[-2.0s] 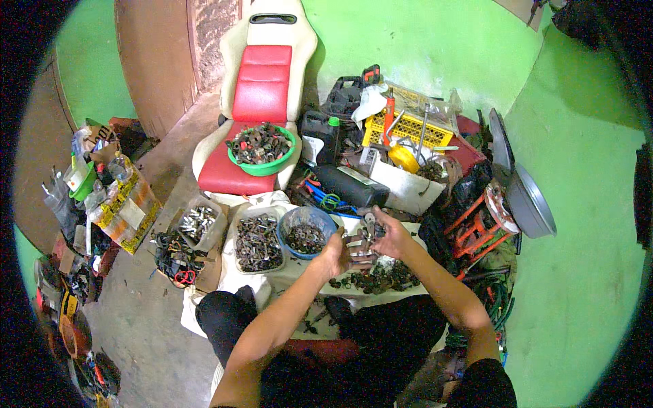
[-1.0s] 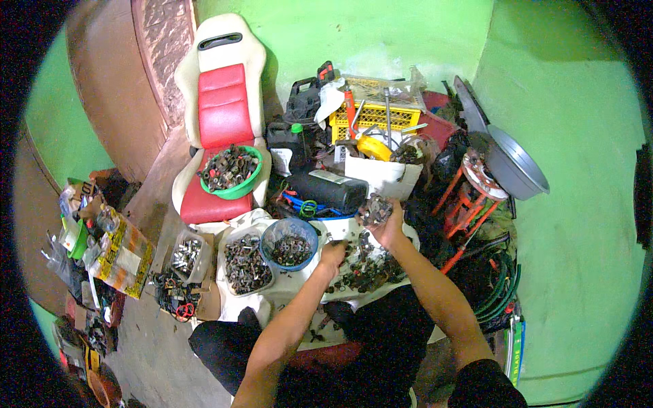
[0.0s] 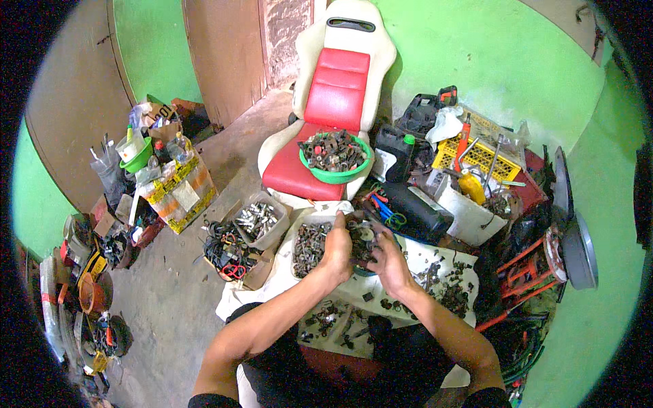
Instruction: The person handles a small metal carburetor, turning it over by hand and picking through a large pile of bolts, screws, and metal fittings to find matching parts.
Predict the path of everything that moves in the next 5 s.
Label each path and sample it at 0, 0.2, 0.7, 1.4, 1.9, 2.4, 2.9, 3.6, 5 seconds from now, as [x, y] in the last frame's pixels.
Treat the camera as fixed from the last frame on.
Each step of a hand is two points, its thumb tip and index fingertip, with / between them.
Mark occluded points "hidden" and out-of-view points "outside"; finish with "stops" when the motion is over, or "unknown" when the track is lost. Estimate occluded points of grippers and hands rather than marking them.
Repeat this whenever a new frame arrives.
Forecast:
handful of small metal fittings: [361, 239] [360, 243] [348, 230] [352, 236] [353, 242] [352, 245] [351, 247] [346, 231] [352, 240]
left hand: [342, 215]/[366, 217] [338, 213]/[360, 210] [335, 218]/[357, 217] [332, 216]/[358, 220] [333, 216]/[363, 222] [333, 219]/[357, 222] [334, 223]/[360, 228] [328, 211]/[352, 217] [338, 216]/[355, 225]
right hand: [379, 235]/[369, 228] [375, 230]/[357, 227] [352, 242]/[363, 211] [348, 240]/[359, 221] [353, 248]/[352, 226] [360, 247]/[352, 231] [360, 252]/[357, 233] [386, 225]/[389, 213] [369, 245]/[371, 231]

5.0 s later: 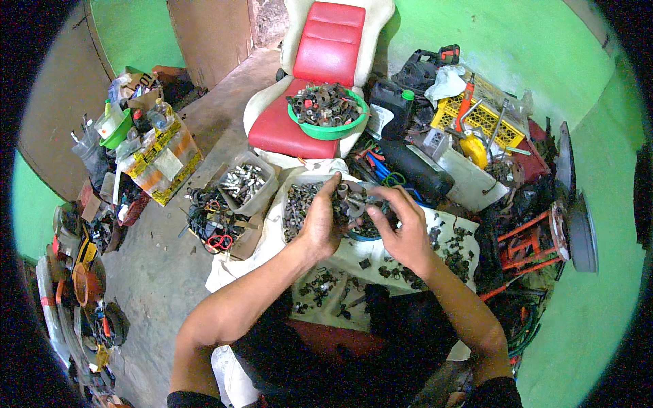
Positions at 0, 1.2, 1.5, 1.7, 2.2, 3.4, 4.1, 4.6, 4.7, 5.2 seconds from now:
handful of small metal fittings: [352, 204] [376, 204] [381, 206] [370, 205] [352, 199] [362, 201] [355, 199] [350, 193] [351, 194] [346, 200]
left hand: [335, 175]/[355, 186] [367, 183]/[392, 192] [370, 182]/[389, 191] [370, 177]/[383, 189] [350, 178]/[360, 181] [342, 163]/[379, 176] [331, 161]/[370, 181] [334, 157]/[370, 170] [339, 157]/[369, 175] [344, 171]/[365, 183]
right hand: [373, 210]/[375, 193] [406, 210]/[410, 200] [395, 212]/[403, 194] [383, 210]/[387, 191] [371, 191]/[370, 183] [370, 205]/[372, 187] [390, 185]/[393, 173] [387, 190]/[388, 174] [377, 200]/[380, 175] [366, 203]/[380, 174]

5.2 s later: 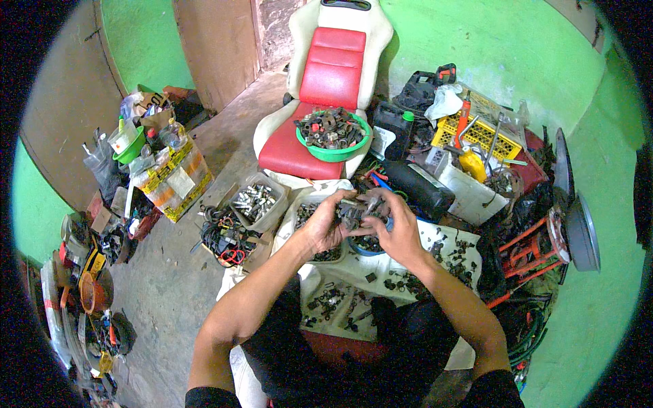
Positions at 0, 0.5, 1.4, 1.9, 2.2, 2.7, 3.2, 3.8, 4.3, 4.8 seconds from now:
handful of small metal fittings: [352, 214] [323, 203] [342, 209] [343, 209] [347, 213] [357, 212] [357, 210] [353, 213] [361, 221] [360, 226]
left hand: [350, 189]/[369, 199] [316, 179]/[333, 184] [322, 174]/[352, 185] [326, 178]/[355, 196] [330, 178]/[355, 200] [373, 229]/[365, 201] [369, 230]/[367, 200] [360, 226]/[358, 201] [366, 232]/[364, 210] [364, 249]/[366, 216]
right hand: [370, 216]/[382, 190] [348, 220]/[347, 228] [354, 214]/[357, 198] [353, 214]/[355, 204] [360, 210]/[352, 211] [368, 207]/[362, 207] [379, 203]/[371, 200] [361, 220]/[366, 209] [378, 214]/[371, 210] [378, 207]/[372, 208]

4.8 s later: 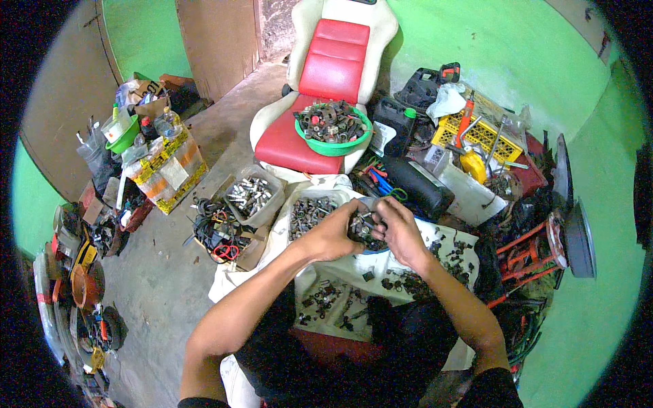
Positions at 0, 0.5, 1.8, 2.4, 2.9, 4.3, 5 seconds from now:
handful of small metal fittings: [362, 225] [359, 222] [353, 208] [354, 214] [357, 213] [356, 201] [358, 205]
left hand: [366, 249]/[368, 214] [371, 246]/[368, 214] [353, 222]/[353, 196] [356, 228]/[360, 201] [360, 227]/[361, 202] [362, 220]/[355, 185] [362, 223]/[360, 184]
right hand: [381, 206]/[375, 207] [378, 212]/[370, 209] [365, 222]/[372, 210] [370, 221]/[368, 212] [380, 209]/[372, 209] stops

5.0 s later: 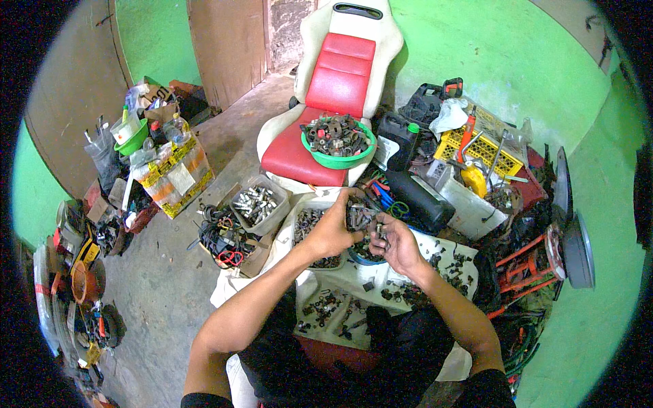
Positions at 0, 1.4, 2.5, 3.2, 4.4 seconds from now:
handful of small metal fittings: [359, 216] [336, 209] [353, 214] stops
left hand: [363, 233]/[361, 196] [333, 179]/[348, 193] [338, 196]/[361, 201] [342, 192]/[365, 194] [347, 194]/[368, 194]
right hand: [382, 221]/[374, 220] [365, 234]/[361, 235] [371, 217]/[368, 218] [370, 225]/[375, 219] [370, 224]/[373, 216]

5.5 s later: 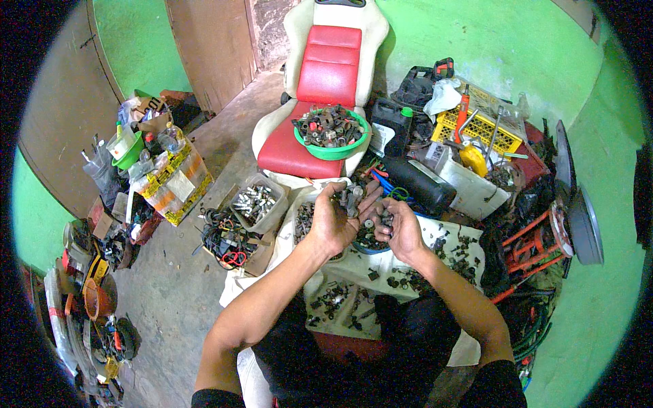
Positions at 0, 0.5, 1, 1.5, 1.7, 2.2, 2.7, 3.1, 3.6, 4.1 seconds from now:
handful of small metal fittings: [352, 199] [324, 196] [306, 194] [350, 209] [359, 207] [354, 211] [352, 208] [357, 223] [366, 215] [355, 217]
left hand: [342, 183]/[369, 179] [316, 182]/[333, 185] [286, 177]/[312, 180] [323, 178]/[354, 192] [335, 176]/[364, 194] [343, 183]/[361, 203] [341, 182]/[360, 203] [346, 185]/[371, 216] [371, 216]/[367, 211] [365, 229]/[359, 211]
right hand: [389, 204]/[381, 209] [354, 246]/[352, 251] [339, 218]/[342, 205] [343, 218]/[361, 198] [352, 213]/[367, 199] [360, 217]/[365, 206] [383, 211]/[377, 205] [368, 220]/[368, 215] [390, 203]/[380, 204] [367, 220]/[369, 215]

